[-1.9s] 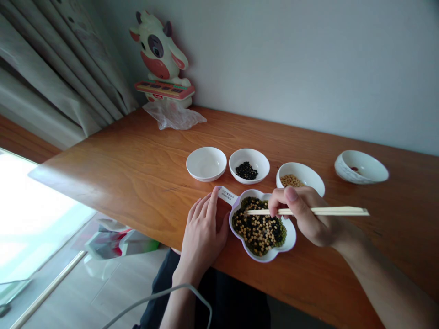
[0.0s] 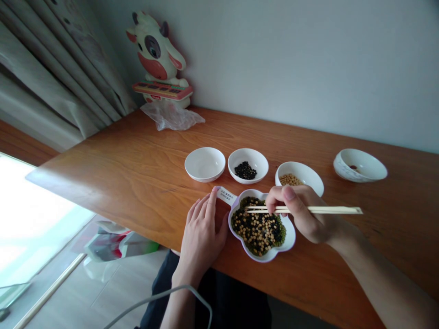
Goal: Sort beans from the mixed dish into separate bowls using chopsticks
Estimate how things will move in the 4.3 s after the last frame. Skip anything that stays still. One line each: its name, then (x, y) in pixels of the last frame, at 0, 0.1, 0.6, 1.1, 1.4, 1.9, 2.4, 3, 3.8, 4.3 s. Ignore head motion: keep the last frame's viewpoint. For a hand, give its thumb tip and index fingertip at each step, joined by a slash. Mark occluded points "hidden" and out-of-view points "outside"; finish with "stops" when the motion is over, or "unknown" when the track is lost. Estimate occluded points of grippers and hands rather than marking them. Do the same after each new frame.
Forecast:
pair of wooden chopsticks: (305, 210) (303, 209) (358, 195) (386, 179) (327, 207) (308, 207) (305, 206) stops
right hand: (281, 192)/(274, 216) (281, 192)/(274, 216) (352, 166)/(307, 203) (372, 150)/(328, 180) (298, 187)/(286, 214) (286, 188)/(278, 214) (284, 187)/(276, 215) stops

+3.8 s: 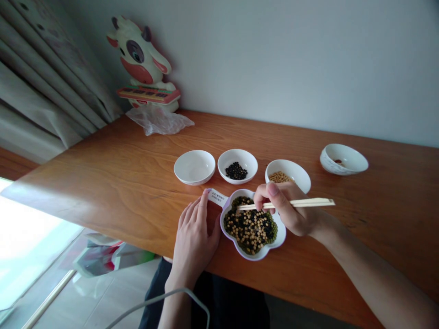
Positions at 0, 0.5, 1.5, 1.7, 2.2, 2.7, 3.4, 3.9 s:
pair of wooden chopsticks: (286, 205) (289, 205) (360, 167) (353, 182) (293, 208) (289, 208) (363, 168) (320, 209)
right hand: (266, 188)/(262, 215) (268, 186)/(265, 216) (375, 134)/(327, 173) (360, 149)/(313, 193) (273, 192)/(268, 220) (268, 192)/(265, 220) (382, 137)/(330, 171) (293, 192)/(279, 220)

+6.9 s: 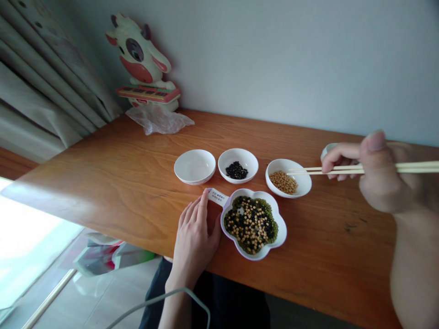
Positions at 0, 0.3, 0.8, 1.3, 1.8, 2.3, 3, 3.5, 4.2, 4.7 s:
pair of wooden chopsticks: (362, 169) (353, 190) (294, 204) (292, 202) (349, 185) (367, 167) (314, 195) (308, 195) (364, 171) (351, 192)
right hand: (372, 141)/(326, 172) (360, 158)/(311, 198) (271, 191)/(267, 212) (271, 187)/(267, 210) (328, 161)/(299, 193) (399, 132)/(334, 171) (288, 180)/(285, 207) (283, 180)/(282, 205) (386, 140)/(330, 174) (319, 170)/(296, 201)

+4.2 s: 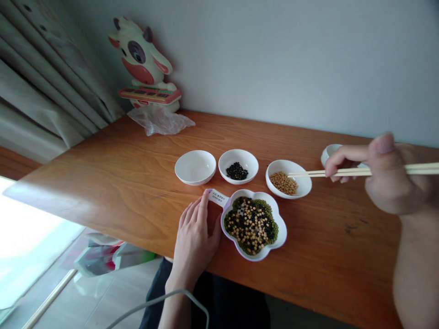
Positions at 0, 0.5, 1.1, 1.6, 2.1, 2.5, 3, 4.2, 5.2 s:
pair of wooden chopsticks: (364, 172) (350, 192) (295, 203) (293, 202) (293, 202) (297, 202) (293, 203) (302, 201) (297, 200)
right hand: (385, 141)/(329, 175) (318, 171)/(296, 202) (273, 188)/(269, 209) (271, 188)/(268, 208) (270, 188)/(267, 209) (275, 188)/(268, 210) (272, 189)/(267, 210) (281, 183)/(272, 209) (275, 183)/(271, 210)

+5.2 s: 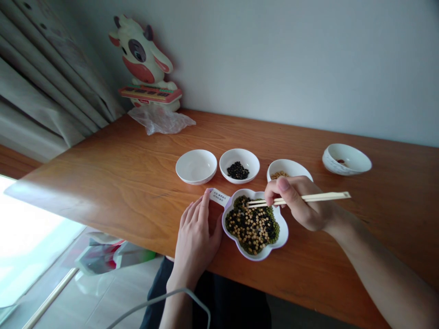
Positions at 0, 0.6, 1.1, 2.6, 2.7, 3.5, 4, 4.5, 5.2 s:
pair of wooden chopsticks: (299, 199) (361, 169) (333, 199) (294, 204) (294, 204) (292, 204) (296, 201) (364, 180) (308, 195)
right hand: (277, 182)/(272, 209) (369, 138)/(323, 175) (304, 179)/(286, 210) (271, 188)/(267, 213) (272, 189)/(266, 213) (274, 188)/(269, 214) (275, 185)/(270, 213) (356, 152)/(309, 190) (291, 178)/(279, 205)

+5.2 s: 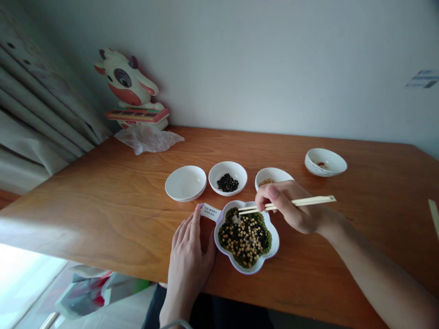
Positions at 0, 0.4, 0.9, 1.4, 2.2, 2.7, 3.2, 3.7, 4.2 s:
pair of wooden chopsticks: (287, 204) (276, 206) (276, 207) (274, 210) (274, 211) (274, 210) (316, 194) (277, 211) (283, 210)
right hand: (269, 191)/(264, 215) (260, 193)/(259, 216) (261, 194)/(259, 221) (258, 197)/(256, 221) (259, 198)/(257, 222) (258, 197)/(256, 222) (295, 175)/(278, 210) (258, 200)/(260, 224) (265, 196)/(263, 223)

